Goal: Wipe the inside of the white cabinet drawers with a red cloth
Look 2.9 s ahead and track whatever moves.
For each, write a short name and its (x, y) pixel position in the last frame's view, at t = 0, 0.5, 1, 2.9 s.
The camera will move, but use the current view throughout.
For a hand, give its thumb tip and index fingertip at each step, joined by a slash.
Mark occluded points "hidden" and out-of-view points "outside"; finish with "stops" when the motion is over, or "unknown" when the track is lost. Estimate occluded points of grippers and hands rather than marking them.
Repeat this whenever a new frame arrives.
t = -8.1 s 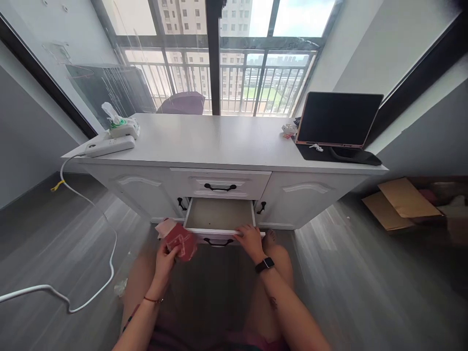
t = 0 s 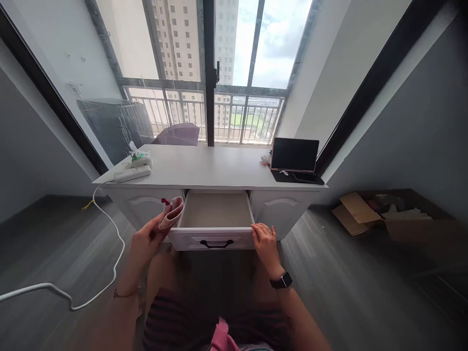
red cloth: (172, 212) (173, 235) (193, 234) (187, 249)
left hand: (167, 229)/(168, 216) (183, 244)/(174, 236) (198, 245)/(190, 233) (177, 257)/(190, 252)
right hand: (253, 230)/(249, 225) (255, 229)/(249, 226) (255, 228)/(247, 226) (259, 221)/(252, 225)

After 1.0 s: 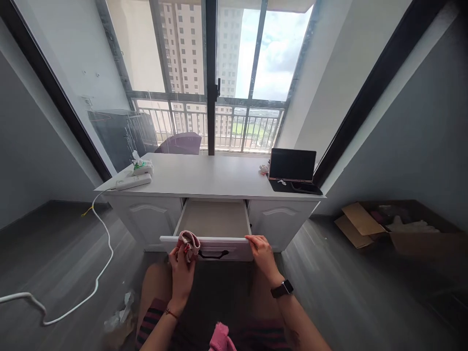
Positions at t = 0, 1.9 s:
red cloth: (189, 244) (183, 260)
left hand: (193, 255)/(186, 243) (172, 267)/(185, 263)

